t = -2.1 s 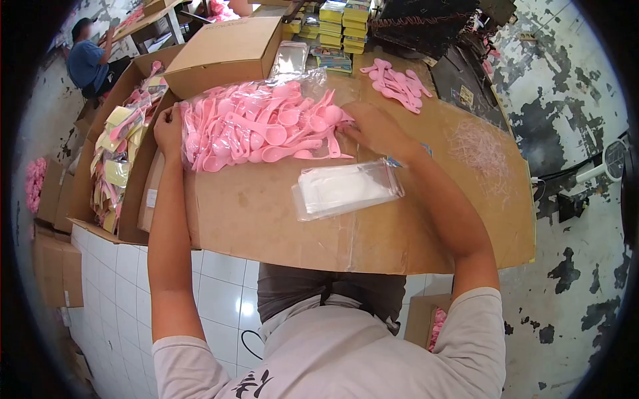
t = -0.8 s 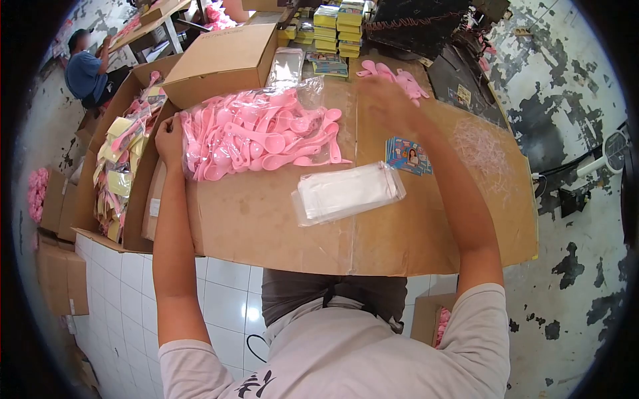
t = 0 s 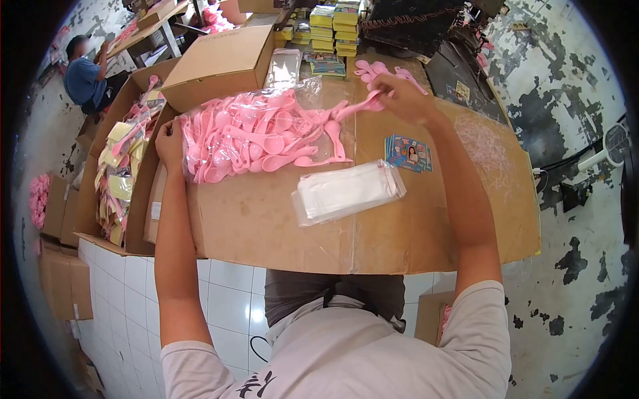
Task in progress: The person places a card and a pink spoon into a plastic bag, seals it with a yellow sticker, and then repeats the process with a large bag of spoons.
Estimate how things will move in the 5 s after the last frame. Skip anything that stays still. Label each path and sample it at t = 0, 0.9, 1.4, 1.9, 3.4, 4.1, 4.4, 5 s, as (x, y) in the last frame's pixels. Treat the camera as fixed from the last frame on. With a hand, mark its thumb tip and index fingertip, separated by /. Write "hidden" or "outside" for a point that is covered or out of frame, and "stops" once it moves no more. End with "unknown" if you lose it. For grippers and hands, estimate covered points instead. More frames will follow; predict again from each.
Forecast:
bunch of pink spoons: (334, 135) (349, 120) hidden hidden hidden hidden hidden hidden
bunch of pink spoons: hidden (319, 160) (320, 153) (350, 124) hidden hidden hidden hidden
left hand: (177, 117)/(174, 122) (176, 117)/(174, 123) (176, 117)/(175, 124) (176, 116)/(175, 124) (177, 115)/(177, 122) (175, 116)/(183, 108) (191, 115)/(191, 109) (183, 113)/(184, 114)
right hand: (381, 100)/(373, 91) (363, 130)/(352, 120) (329, 158)/(313, 137) (368, 136)/(363, 125) (326, 117)/(324, 107) (377, 83)/(372, 67) (312, 127)/(312, 115) (373, 92)/(368, 85)

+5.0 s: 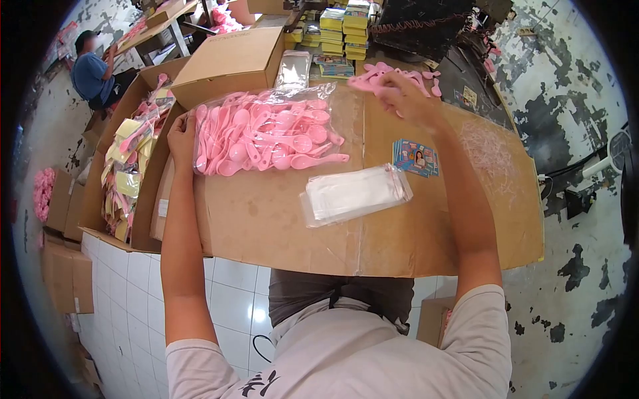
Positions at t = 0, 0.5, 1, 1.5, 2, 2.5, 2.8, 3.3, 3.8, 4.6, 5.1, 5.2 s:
bunch of pink spoons: hidden hidden hidden hidden (332, 126) (380, 105) (398, 78) hidden hidden hidden hidden hidden
right hand: (382, 96)/(377, 89) (361, 122)/(371, 116) (371, 129)/(375, 120) (340, 123)/(338, 111) (333, 133)/(333, 128) (395, 90)/(392, 94) (401, 76)/(410, 65) (335, 127)/(338, 123) (381, 86)/(381, 77) (369, 124)/(360, 106) (341, 157)/(331, 144) (343, 154)/(334, 144)

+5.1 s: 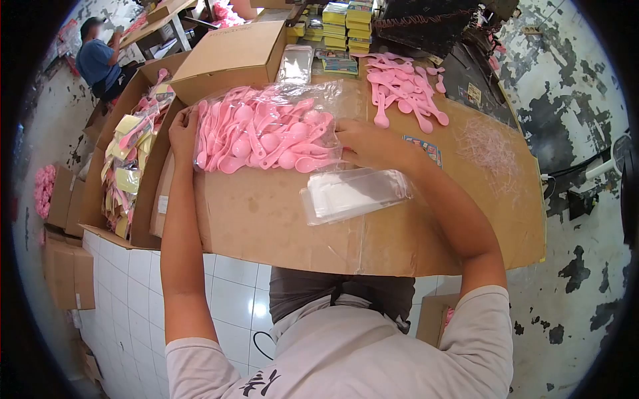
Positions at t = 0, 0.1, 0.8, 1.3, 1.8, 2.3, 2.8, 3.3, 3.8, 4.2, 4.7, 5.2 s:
bunch of pink spoons: hidden hidden (341, 147) (359, 118) hidden hidden hidden hidden hidden hidden hidden hidden
bunch of pink spoons: hidden hidden hidden hidden hidden hidden (318, 140) (375, 116) hidden hidden hidden hidden
bunch of pink spoons: hidden hidden hidden hidden hidden hidden hidden hidden hidden (313, 123) (380, 96) hidden
bunch of pink spoons: hidden hidden hidden hidden hidden hidden hidden hidden hidden hidden (323, 127) (371, 108)
right hand: (344, 154)/(333, 140) (346, 150)/(337, 140) (353, 147)/(344, 138) (384, 121)/(381, 112) (345, 136)/(335, 124) (393, 88)/(391, 72) (331, 148)/(322, 128) (386, 126)/(385, 110) (344, 132)/(336, 124) (330, 122)/(320, 112) (385, 98)/(380, 93) (391, 110)/(386, 102)

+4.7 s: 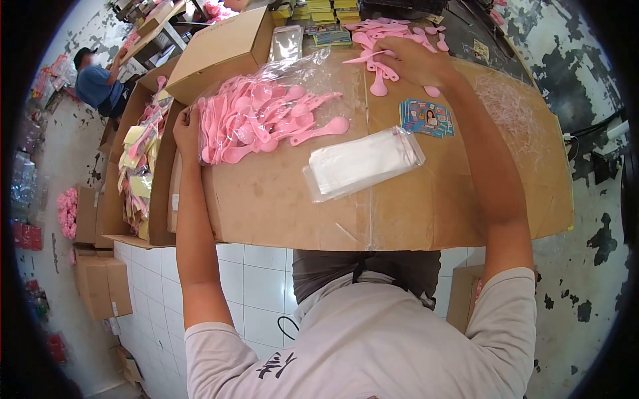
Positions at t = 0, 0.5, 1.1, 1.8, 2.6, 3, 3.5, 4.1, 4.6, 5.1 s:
bunch of pink spoons: (316, 102) (364, 74) hidden hidden hidden hidden hidden hidden hidden hidden
pink spoon: hidden hidden hidden (301, 138) (338, 127) hidden hidden hidden hidden hidden
bunch of pink spoons: hidden hidden hidden hidden hidden hidden hidden hidden (325, 101) (393, 42)
left hand: (194, 106)/(196, 105) (195, 106)/(195, 106) (195, 106)/(196, 106) (195, 106)/(196, 106) (194, 107)/(194, 109) (189, 98)/(193, 94) (168, 95)/(170, 94) (208, 109)/(204, 106) stops
right hand: (376, 61)/(371, 57) (386, 73)/(380, 66) (340, 110)/(322, 101) (316, 131)/(299, 117) (355, 122)/(343, 110) (325, 87)/(315, 78) (333, 103)/(331, 98) (367, 48)/(362, 35) (330, 109)/(317, 98) (396, 42)/(393, 29)

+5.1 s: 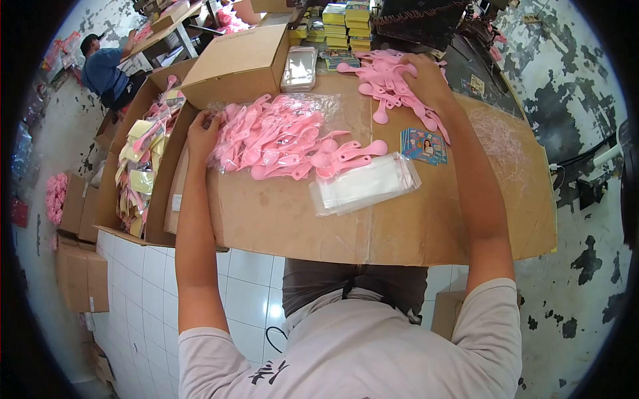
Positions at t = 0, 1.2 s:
bunch of pink spoons: (349, 151) (356, 132)
right hand: (403, 75)/(403, 63) (377, 138)/(363, 127)

